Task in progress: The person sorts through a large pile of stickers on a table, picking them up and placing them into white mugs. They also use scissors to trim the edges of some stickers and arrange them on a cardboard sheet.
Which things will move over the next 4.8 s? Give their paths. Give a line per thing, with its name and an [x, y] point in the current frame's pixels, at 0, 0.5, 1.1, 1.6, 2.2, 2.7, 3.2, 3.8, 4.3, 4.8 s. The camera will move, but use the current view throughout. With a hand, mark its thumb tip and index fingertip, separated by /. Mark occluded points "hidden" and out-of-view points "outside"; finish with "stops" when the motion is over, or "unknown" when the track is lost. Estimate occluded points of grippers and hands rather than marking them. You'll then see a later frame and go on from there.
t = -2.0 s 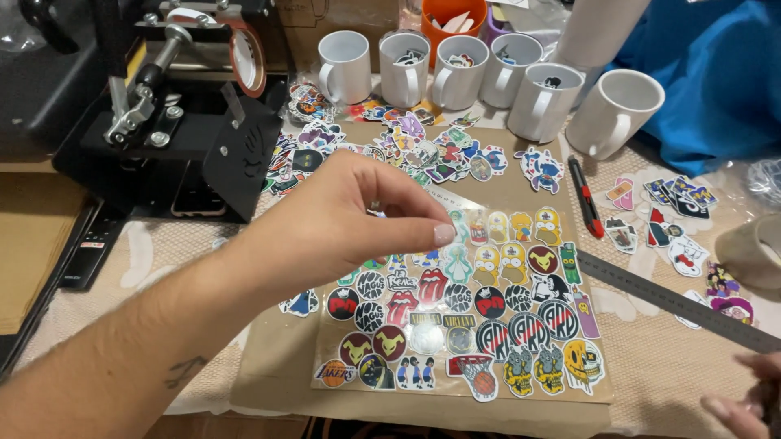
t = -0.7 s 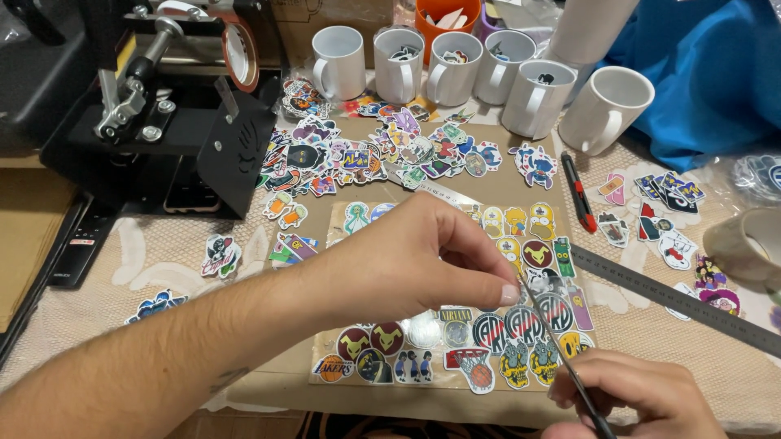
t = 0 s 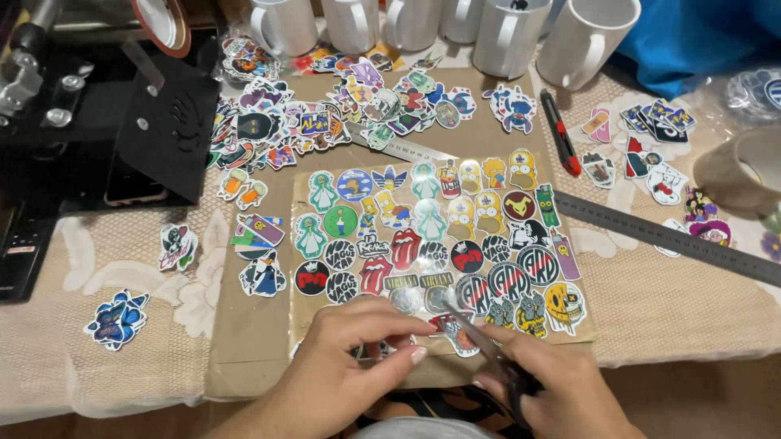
black-handled scissors: [494, 354] [505, 352] [535, 344] [537, 357] [528, 353] [528, 350] [517, 346] [509, 346] stops
left hand: [419, 349]/[435, 333] [410, 380]/[413, 372] [458, 360]/[456, 360] [466, 360]/[456, 357] [472, 350]/[468, 299] [442, 325]/[447, 288] [479, 303]/[470, 292] [478, 285]/[471, 287] [474, 284]/[470, 280] [470, 285]/[465, 291]
right hand: [479, 381]/[472, 334] [491, 364]/[494, 349] [488, 350]/[519, 355] [490, 364]/[525, 369] [486, 362]/[513, 365] [483, 358]/[511, 355] [570, 388]/[530, 335] [545, 385]/[514, 333] [557, 370]/[526, 327] [541, 375]/[517, 328]

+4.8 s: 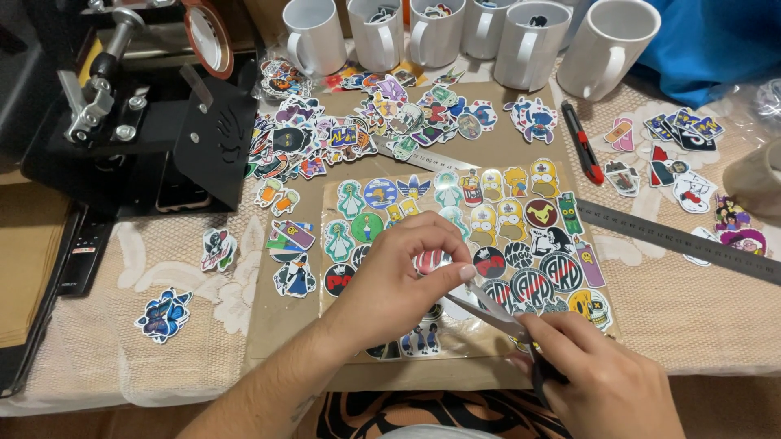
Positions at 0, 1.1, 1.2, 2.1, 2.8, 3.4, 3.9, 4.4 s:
black-handled scissors: [517, 332] [581, 375] [581, 373] [589, 299] [624, 262] [543, 344] [518, 341] [526, 339]
piece of clear tape: [473, 283] [489, 300] [487, 300] [511, 319] [508, 288] [484, 237] [484, 259] [490, 256]
left hand: [473, 266]/[468, 272] [479, 297]/[480, 299] [476, 295]/[477, 297] [496, 323]/[492, 324] [483, 293]/[479, 263] [462, 244]/[467, 241] [473, 255]/[471, 252] [471, 246]/[470, 249]
right hand: [549, 365]/[524, 317] outside/[561, 395] [583, 438]/[556, 385] [524, 328]/[562, 319] [548, 298]/[586, 293] [494, 374]/[513, 317] [472, 387]/[491, 335] [476, 357]/[505, 328]

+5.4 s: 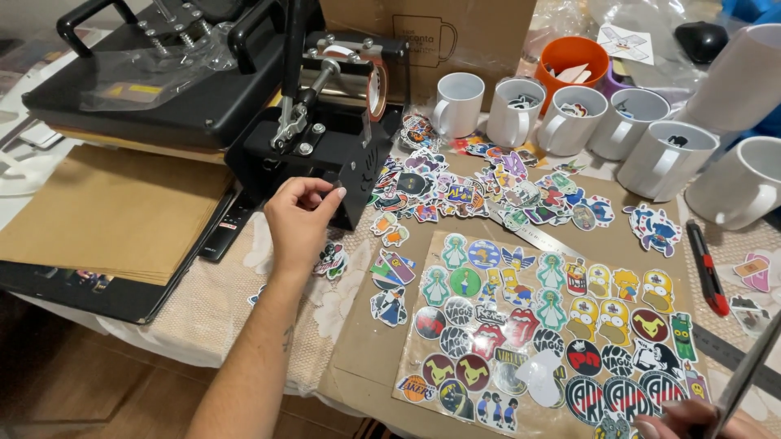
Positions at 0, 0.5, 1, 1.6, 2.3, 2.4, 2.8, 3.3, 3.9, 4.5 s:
black-handled scissors: [587, 404] [572, 393] [577, 405] [636, 414] [778, 385] stops
left hand: [341, 191]/[333, 192] [434, 261]/[432, 247] [536, 344]/[535, 339] [536, 328]/[535, 324] [544, 387]/[561, 373] [546, 392]/[565, 378] [541, 387]/[555, 373] [552, 437]/outside [574, 438]/[572, 417] [553, 388]/[532, 331]

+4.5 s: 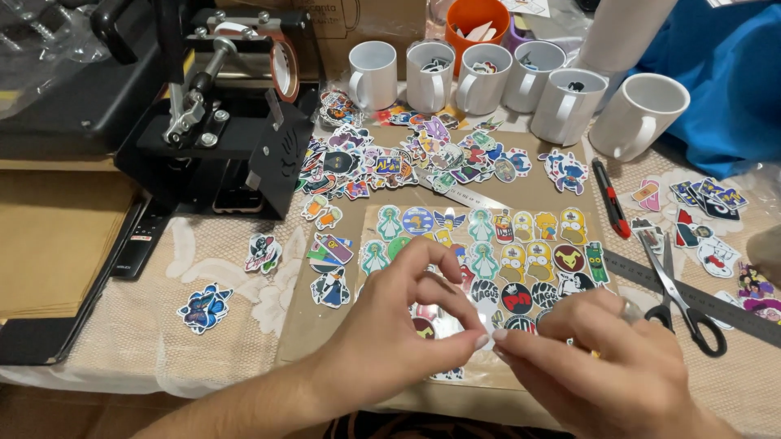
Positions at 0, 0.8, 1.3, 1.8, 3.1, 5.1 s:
basketball hoop sticker: [483, 329] [483, 329] [486, 321] [498, 353] [506, 365] hidden
left hand: [481, 339]/[456, 289] [400, 283]/[415, 285] [382, 295]/[393, 293] [481, 343]/[485, 334] [502, 354]/[506, 341] [418, 404]/[454, 397]
right hand: [511, 348]/[504, 338] [485, 378]/[501, 326] [452, 392]/[491, 326] [499, 373]/[493, 349] [516, 383]/[522, 369] unknown

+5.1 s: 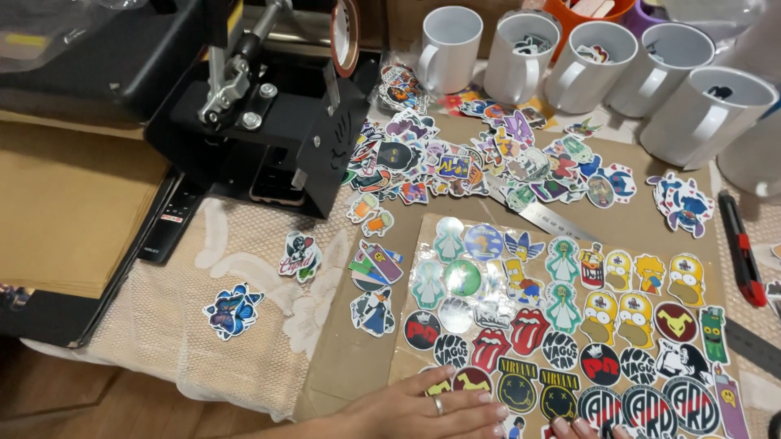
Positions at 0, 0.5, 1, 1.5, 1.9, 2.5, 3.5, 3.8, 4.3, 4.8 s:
small green sticker: [521, 198] [521, 198] [521, 198] [521, 198] [508, 204] [529, 159] [442, 240] stops
blue Stitch sticker: [619, 182] [619, 182] [619, 182] [619, 182] [619, 182] [619, 182] [619, 182] [619, 182] [650, 198] [643, 211]
left hand: [456, 422]/[498, 423] [439, 425]/[454, 394] [392, 315]/[392, 294] [438, 275]/[437, 260] [426, 260]/[430, 254] [423, 257]/[428, 251] [429, 251]/[426, 257] [428, 252]/[428, 251] stops

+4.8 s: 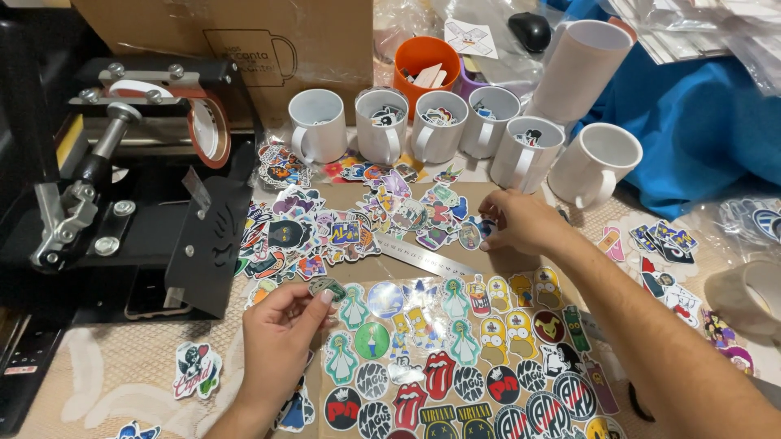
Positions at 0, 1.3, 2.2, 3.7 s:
blue Stitch sticker: [484, 227] [514, 213] [470, 268] [532, 197]
round gray-green sticker: [470, 237] [495, 202] hidden [356, 295]
left hand: [327, 297]/[327, 297] [342, 283]/[343, 283] [399, 331]/[405, 317] [349, 300]/[354, 287]
right hand: [481, 248]/[483, 214] [517, 199]/[514, 194] [480, 266]/[472, 252] [538, 203]/[535, 189]

